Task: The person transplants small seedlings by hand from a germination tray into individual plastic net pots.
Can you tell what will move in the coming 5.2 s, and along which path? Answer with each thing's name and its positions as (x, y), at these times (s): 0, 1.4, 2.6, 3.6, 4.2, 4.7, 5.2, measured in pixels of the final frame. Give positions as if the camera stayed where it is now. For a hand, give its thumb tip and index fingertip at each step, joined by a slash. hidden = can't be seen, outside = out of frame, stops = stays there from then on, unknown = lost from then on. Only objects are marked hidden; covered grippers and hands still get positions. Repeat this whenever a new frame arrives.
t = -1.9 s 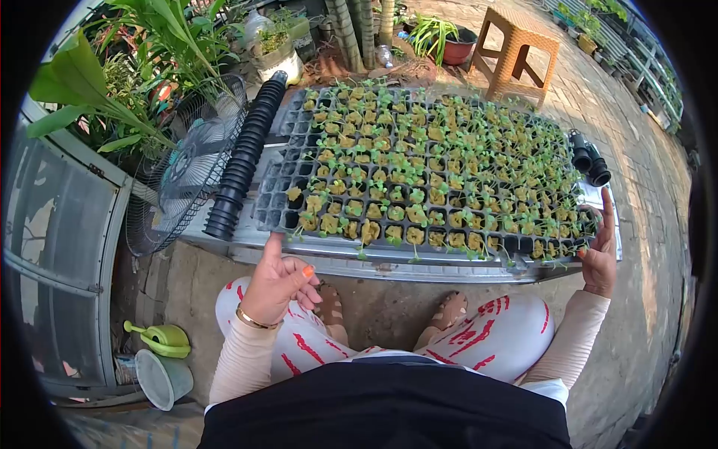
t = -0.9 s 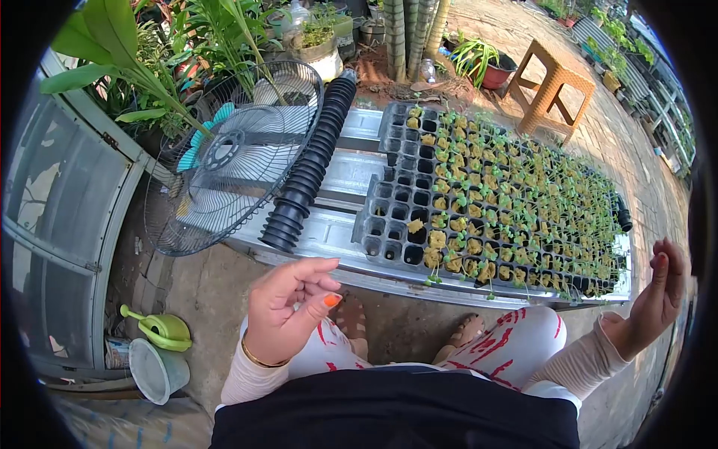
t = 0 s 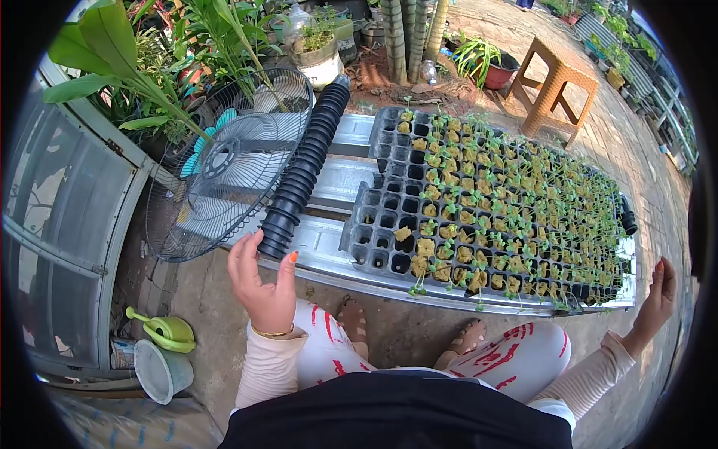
short stack of black net pots: (627, 218) (627, 218) (664, 235) (345, 331) (356, 178) (338, 144) (339, 144)
left hand: (286, 256)/(259, 233) (237, 257)/(225, 242) (257, 232)/(240, 213) (311, 364)/(312, 303) (295, 263)/(281, 242) (304, 262)/(295, 243) (309, 260)/(303, 242)
right hand: (661, 269)/(663, 259) (646, 255)/(647, 250) (670, 248)/(675, 223) (352, 348)/(311, 321) (339, 171)/(329, 165) (329, 190)/(330, 182) (332, 193)/(332, 185)

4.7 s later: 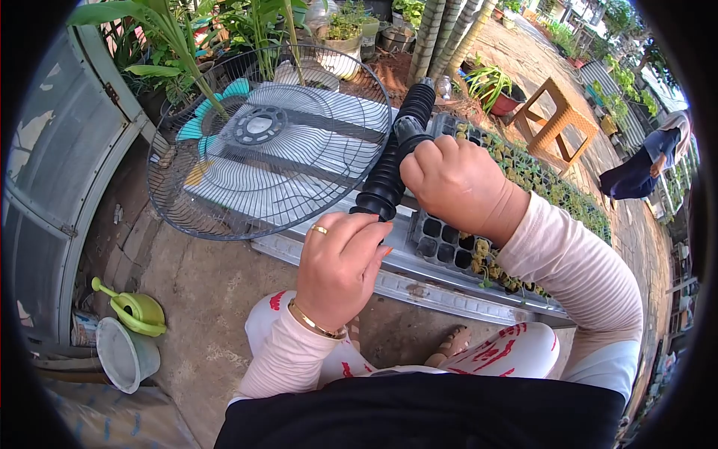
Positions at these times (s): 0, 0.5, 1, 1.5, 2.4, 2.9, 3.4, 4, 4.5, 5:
short stack of black net pots: (412, 137) (412, 137) (420, 163) (431, 160) stops
black slotted net pot: hidden hidden (439, 212) (433, 178) (454, 200) (446, 193) (447, 206) (470, 214) (462, 203) (460, 214)
thin wooden stick: hidden hidden hidden hidden (510, 269) (506, 242) (550, 241) (525, 271) (500, 274) (499, 268)
left hand: (381, 250)/(385, 228) (383, 249)/(390, 228) (398, 252)/(401, 217) (467, 204)/(419, 140) (484, 240)/(442, 169) (476, 242)/(434, 158) (471, 246)/(437, 167) (481, 250)/(462, 173) (470, 232)/(448, 166) (464, 241)/(458, 198)
right hand: (421, 180)/(426, 172) (423, 183)/(428, 176) (453, 199)/(452, 184) (567, 206)/(568, 178) (522, 285)/(528, 273) (516, 248)/(524, 238) (550, 254)/(560, 245) (528, 278)/(538, 264) (512, 285)/(515, 270) (516, 292)/(517, 273)

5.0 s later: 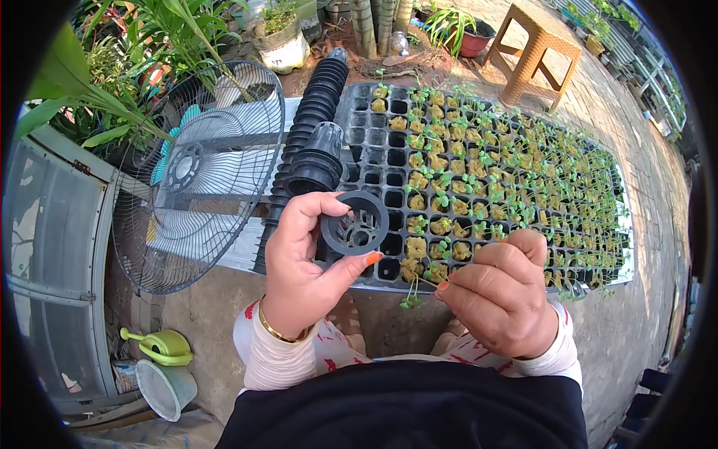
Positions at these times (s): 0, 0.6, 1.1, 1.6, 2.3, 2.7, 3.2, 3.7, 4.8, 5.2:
black slotted net pot: (355, 223) (358, 226) (358, 227) (344, 215) (370, 203) (370, 207) (387, 208) (363, 204) stops
thin wooden stick: (427, 282) (432, 288) (452, 288) (424, 279) (430, 259) (430, 260) (427, 262) (430, 261) (440, 266) hidden
left hand: (372, 254)/(342, 206) (369, 252)/(345, 217) (367, 254)/(347, 213) (372, 247)/(337, 178) (381, 231)/(356, 186) (376, 242)/(357, 188) (377, 278)/(389, 238) (359, 258)/(355, 223) (391, 290)/(389, 271) (380, 275)/(385, 253)
right hand: (461, 309)/(453, 288) (463, 319)/(459, 305) (478, 309)/(477, 280) (459, 294)/(454, 267) (452, 253)/(458, 256) (449, 255)/(452, 256) (445, 256)/(449, 259) (450, 253)/(455, 257) (474, 261)/(480, 261) (592, 229)/(578, 212)

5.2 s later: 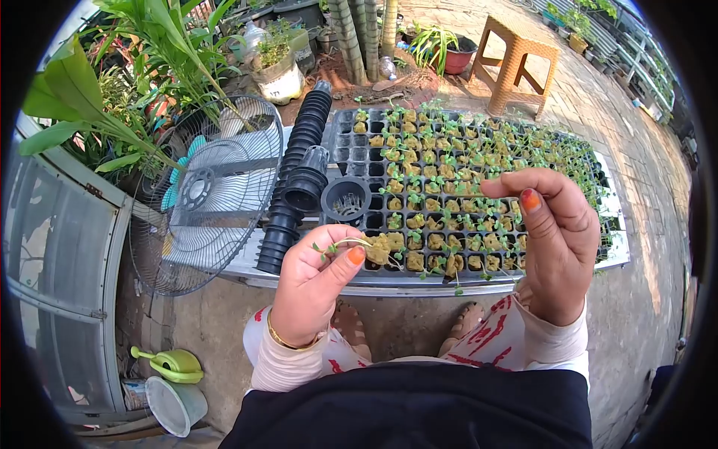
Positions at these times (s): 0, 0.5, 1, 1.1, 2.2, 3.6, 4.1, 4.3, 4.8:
black slotted net pot: (346, 201) (346, 201) hidden hidden hidden hidden (341, 196) (358, 183) (374, 187)
seedling in rockwool plug: (378, 249) (443, 196) (408, 162) (403, 154) (499, 114) (446, 194) (469, 187) (480, 183) (485, 185)
left hand: (356, 252)/(361, 238) (426, 197)/(429, 191) (385, 171)/(390, 168) (379, 165)/(386, 163) (482, 114)/(482, 128) (403, 208)/(393, 175) (351, 212)/(346, 172) (342, 181)/(339, 138) (323, 177)/(367, 153)
right hand: (524, 190)/(507, 178) (485, 231)/(494, 179) (481, 317)/(472, 276) (470, 315)/(449, 258) (523, 208)/(548, 138) (449, 219)/(454, 175) (471, 209)/(482, 168) (481, 203)/(495, 168) (487, 202)/(502, 169)

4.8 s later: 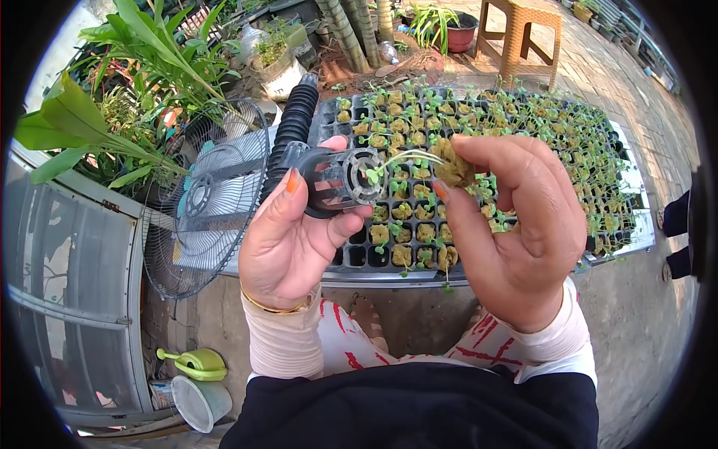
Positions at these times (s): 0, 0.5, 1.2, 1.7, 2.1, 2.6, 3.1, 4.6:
black slotted net pot: (340, 180) (337, 177) (344, 177) (367, 177) (378, 173) (388, 171) (405, 168) (388, 170)
seedling in rockwool plug: (453, 164) (451, 163) (435, 172) (432, 168) (438, 170) (445, 145) (463, 133) (447, 167)
left hand: (274, 177)/(330, 144) (273, 175)/(327, 141) (279, 178)/(328, 140) (331, 178)/(355, 140) (347, 175)/(369, 137) (358, 171)/(392, 144) (381, 177)/(387, 131) (387, 189)/(353, 124)
right hand: (460, 186)/(465, 142) (465, 179)/(465, 148) (445, 194)/(446, 156) (442, 194)/(438, 145) (443, 195)/(446, 144) (440, 170)/(452, 115) (466, 161)/(460, 111) (456, 187)/(440, 139)

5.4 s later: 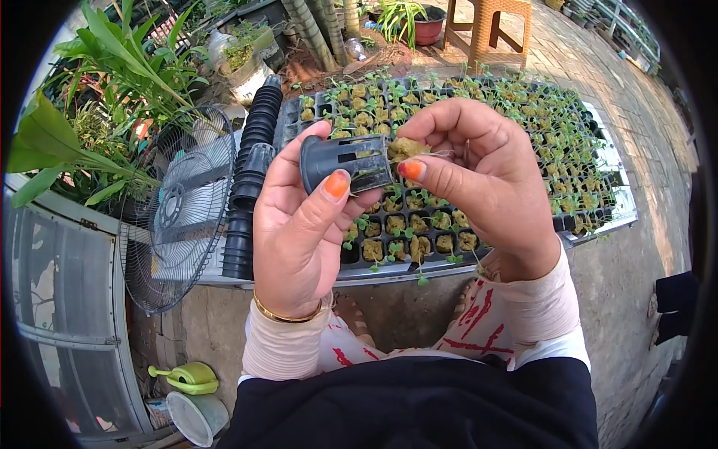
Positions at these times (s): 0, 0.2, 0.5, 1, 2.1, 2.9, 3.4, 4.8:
black slotted net pot: (346, 165) (352, 167) (352, 165) (353, 164) (354, 166) (352, 167) (353, 171) (378, 185)
left hand: (334, 180)/(322, 125) (306, 169)/(335, 135) (300, 168)/(338, 138) (303, 165)/(336, 137) (299, 159)/(340, 140) (298, 160)/(340, 140) (297, 162)/(337, 144) (322, 171)/(358, 155)
right hand: (402, 177)/(402, 139) (406, 165)/(403, 126) (418, 161)/(416, 121) (415, 168)/(412, 129) (407, 171)/(404, 133) (408, 175)/(401, 142) (410, 173)/(406, 154) (420, 185)/(412, 113)

